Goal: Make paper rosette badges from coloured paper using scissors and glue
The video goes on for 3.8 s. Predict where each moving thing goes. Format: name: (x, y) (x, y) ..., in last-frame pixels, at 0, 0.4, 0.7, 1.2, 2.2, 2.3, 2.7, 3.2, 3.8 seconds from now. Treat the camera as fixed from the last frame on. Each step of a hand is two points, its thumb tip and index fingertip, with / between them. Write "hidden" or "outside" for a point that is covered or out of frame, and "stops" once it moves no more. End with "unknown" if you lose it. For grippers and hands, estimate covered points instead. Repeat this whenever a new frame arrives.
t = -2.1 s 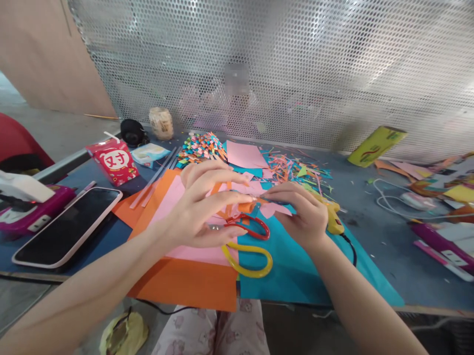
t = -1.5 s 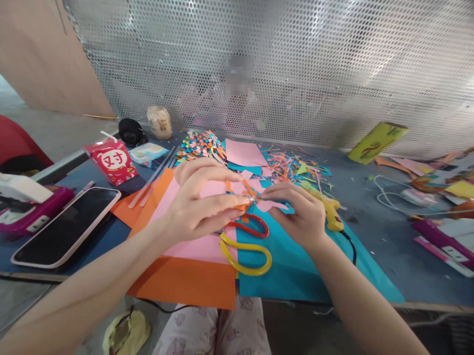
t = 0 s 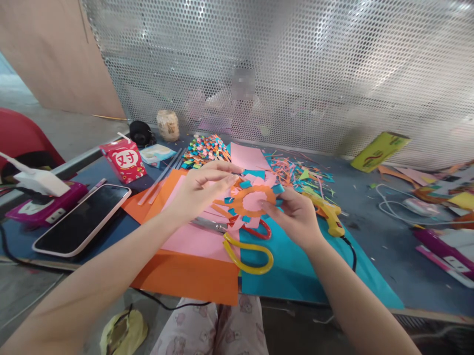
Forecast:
orange, pink and blue paper rosette: (254, 201) (258, 194) (265, 190) (262, 192) (261, 191) (261, 191) (261, 192) (261, 191) (271, 199)
left hand: (235, 179)/(240, 186) (228, 165)/(239, 165) (243, 184)/(243, 199) (241, 194)/(240, 200) (244, 193)/(241, 195) (246, 194)/(241, 195) (246, 196)/(239, 196) (240, 181)/(237, 191) (240, 179)/(245, 168)
right hand: (258, 202)/(267, 209) (265, 198)/(265, 201) (283, 200)/(267, 203) (274, 195)/(267, 197) (273, 194)/(266, 199) (273, 194)/(266, 199) (273, 195)/(265, 201) (276, 197)/(267, 197) (271, 201)/(275, 205)

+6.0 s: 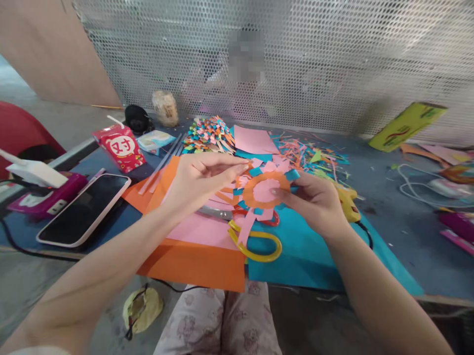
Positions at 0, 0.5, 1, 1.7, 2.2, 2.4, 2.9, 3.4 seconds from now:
orange, pink and blue paper rosette: (266, 190) (259, 214) (262, 190) (315, 137) (301, 145) (280, 159) (260, 186) (265, 173)
left hand: (246, 167)/(246, 161) (256, 190)/(259, 179) (241, 160)/(233, 153) (235, 169)/(225, 183) (239, 173)/(231, 174) (242, 169)/(237, 158) (242, 162)/(237, 150) (230, 159)/(221, 144)

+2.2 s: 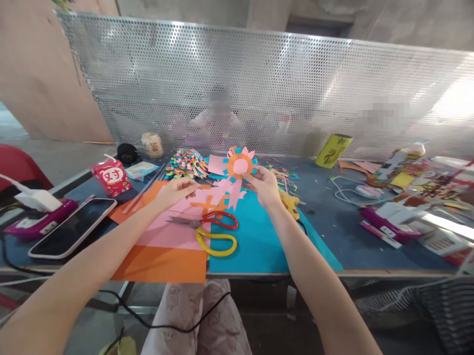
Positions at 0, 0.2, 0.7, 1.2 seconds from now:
orange, pink and blue paper rosette: (240, 167) (226, 176) (214, 195) (219, 187)
left hand: (201, 188)/(198, 190) (200, 184)/(200, 178) (199, 179)/(199, 172) (186, 176)/(184, 168)
right hand: (241, 174)/(248, 168) (229, 182)/(236, 173) (220, 198)/(222, 187) (223, 190)/(228, 183)

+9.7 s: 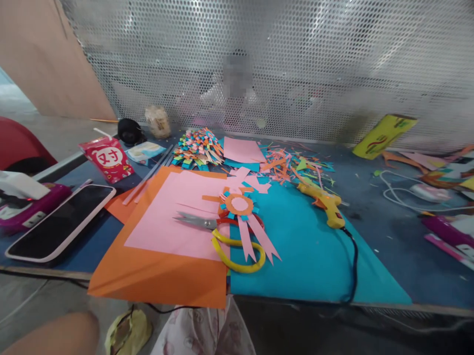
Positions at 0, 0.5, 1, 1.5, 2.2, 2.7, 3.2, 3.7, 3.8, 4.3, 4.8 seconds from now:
orange, pink and blue paper rosette: (239, 205) (239, 205) (239, 205) (237, 207) (240, 197) (240, 200) (250, 188) (253, 193) stops

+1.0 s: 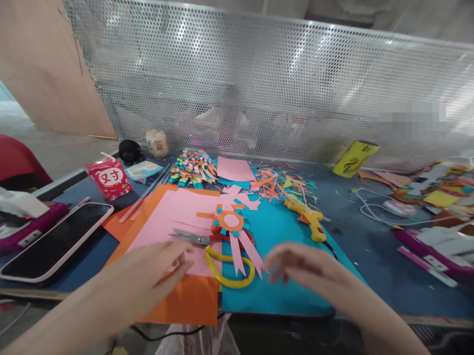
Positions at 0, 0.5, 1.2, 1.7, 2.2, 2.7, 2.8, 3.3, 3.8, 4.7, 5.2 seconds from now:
orange, pink and blue paper rosette: (231, 221) (230, 221) (233, 211) (233, 214) (241, 202) (244, 206) stops
left hand: (192, 246)/(193, 251) (217, 203)/(215, 207) (221, 197)/(219, 203) (217, 195)/(218, 202) (207, 186)/(202, 193) (223, 202)/(220, 197) (223, 203)/(220, 197) (224, 206)/(219, 196) (220, 207)/(212, 187) (217, 210)/(222, 198) (220, 210)/(223, 202)
right hand: (277, 265)/(267, 269) (237, 213)/(238, 209) (245, 200)/(246, 192) (239, 207)/(242, 199) (257, 206)/(253, 203) (247, 222)/(239, 234) (246, 222)/(241, 233) (243, 222)/(241, 228) (246, 219)/(242, 226) (248, 220)/(243, 228) (251, 222)/(243, 226)

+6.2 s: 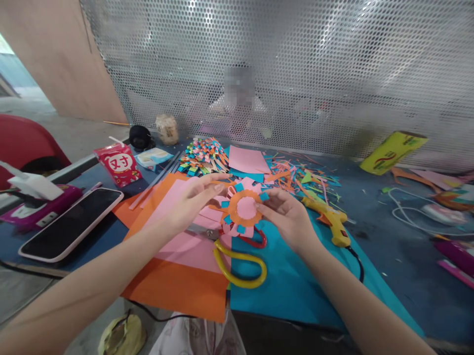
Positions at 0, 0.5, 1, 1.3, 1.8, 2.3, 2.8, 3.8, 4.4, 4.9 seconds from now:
orange, pink and blue paper rosette: (246, 208) (246, 208) (246, 210) (245, 210) (257, 197) (253, 200) stops
small orange paper strip: hidden hidden hidden hidden (226, 210) (226, 210) (230, 210) (236, 210) (246, 208) (253, 205)
left hand: (224, 184)/(230, 179) (225, 184)/(231, 180) (219, 188)/(223, 174) (227, 194)/(226, 171) (222, 193)/(213, 169) (228, 197)/(224, 194) (235, 200)/(241, 195) (242, 206)/(248, 202) (245, 217)/(260, 210) (244, 222)/(259, 208)
right hand: (254, 205)/(262, 197) (255, 205)/(265, 197) (253, 208)/(261, 199) (253, 207)/(261, 198) (263, 195)/(272, 192) (264, 196)/(271, 184) (251, 211)/(246, 202) (260, 206)/(251, 206) (258, 208)/(250, 207) (263, 205)/(257, 206)

